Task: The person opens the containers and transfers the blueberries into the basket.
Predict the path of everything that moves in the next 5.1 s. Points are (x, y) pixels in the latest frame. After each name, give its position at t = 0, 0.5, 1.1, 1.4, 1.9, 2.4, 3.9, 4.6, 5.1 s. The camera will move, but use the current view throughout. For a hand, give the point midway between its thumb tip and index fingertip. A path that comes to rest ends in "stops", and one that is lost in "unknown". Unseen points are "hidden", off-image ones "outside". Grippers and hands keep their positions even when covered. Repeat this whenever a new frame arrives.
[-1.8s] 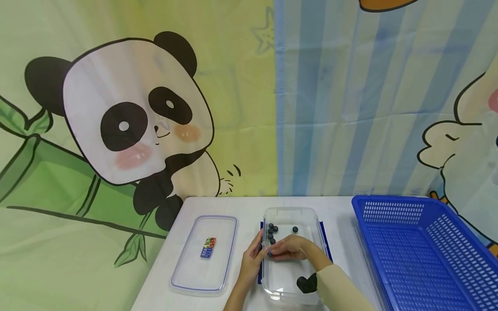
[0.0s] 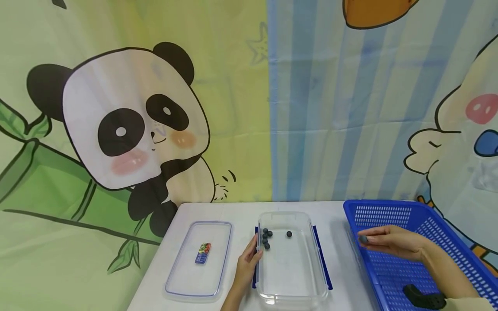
blueberry: (363, 239) (401, 261) (399, 263) (374, 256) (374, 256) (374, 256) hidden hidden hidden
blueberry: (267, 246) (267, 246) (267, 246) (267, 246) (267, 246) (267, 246) (267, 246) (266, 243) (291, 222)
right hand: (365, 239) (404, 261) (409, 266) (407, 260) (342, 229) (273, 232) (267, 247) (266, 243) (291, 222)

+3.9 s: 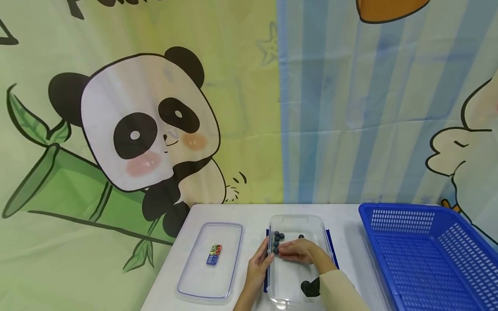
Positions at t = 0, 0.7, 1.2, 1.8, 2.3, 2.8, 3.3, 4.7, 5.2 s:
blueberry: (276, 251) (277, 246) (302, 226) (388, 244) (423, 266) (419, 279) stops
right hand: (278, 251) (277, 247) (303, 226) (390, 243) (425, 266) (430, 264) (371, 234) (279, 244) (279, 245)

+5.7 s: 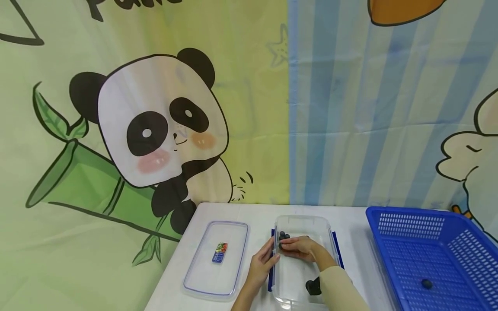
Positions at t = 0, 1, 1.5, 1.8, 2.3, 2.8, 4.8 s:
blueberry: (281, 245) (343, 232) (416, 264) (429, 269) hidden hidden hidden
right hand: (280, 246) (344, 231) (420, 263) (432, 269) (423, 260) (346, 229) (307, 237)

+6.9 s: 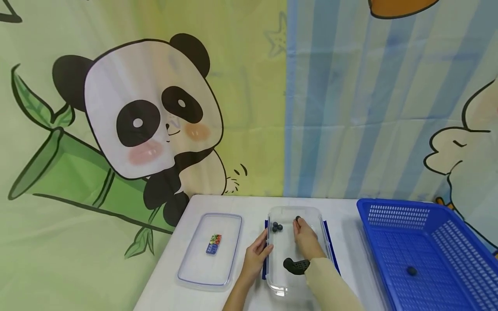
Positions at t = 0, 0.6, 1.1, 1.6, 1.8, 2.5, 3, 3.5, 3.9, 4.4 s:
blueberry: (298, 219) (327, 204) (404, 243) (422, 271) (424, 277) (388, 262) stops
right hand: (301, 221) (330, 206) (409, 243) (428, 271) (431, 277) (348, 223) (282, 217) (284, 226) (284, 227) (278, 230)

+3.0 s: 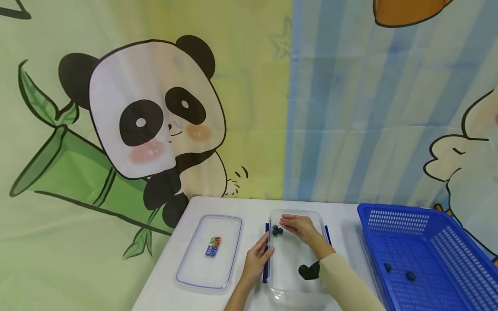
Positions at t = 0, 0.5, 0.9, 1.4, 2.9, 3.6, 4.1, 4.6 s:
blueberry: (280, 231) (280, 231) (282, 231) (277, 233) (309, 220) (412, 257) (422, 272) (420, 302)
right hand: (282, 219) (285, 229) (285, 230) (278, 233) (306, 219) (409, 257) (420, 271) (412, 259)

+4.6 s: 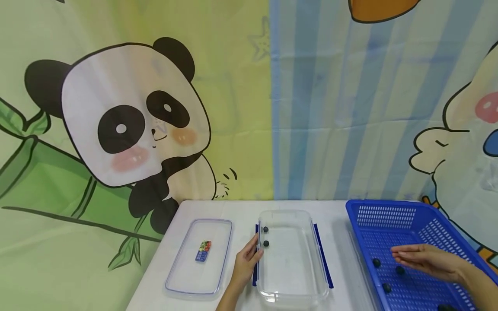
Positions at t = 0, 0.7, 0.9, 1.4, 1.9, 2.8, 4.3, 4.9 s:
blueberry: (266, 244) (266, 244) (266, 244) (266, 244) (266, 244) (267, 244) (398, 247) (403, 268)
right hand: (399, 254) (285, 221) (271, 222) (269, 237) (270, 241) (264, 244) (401, 246) (411, 265)

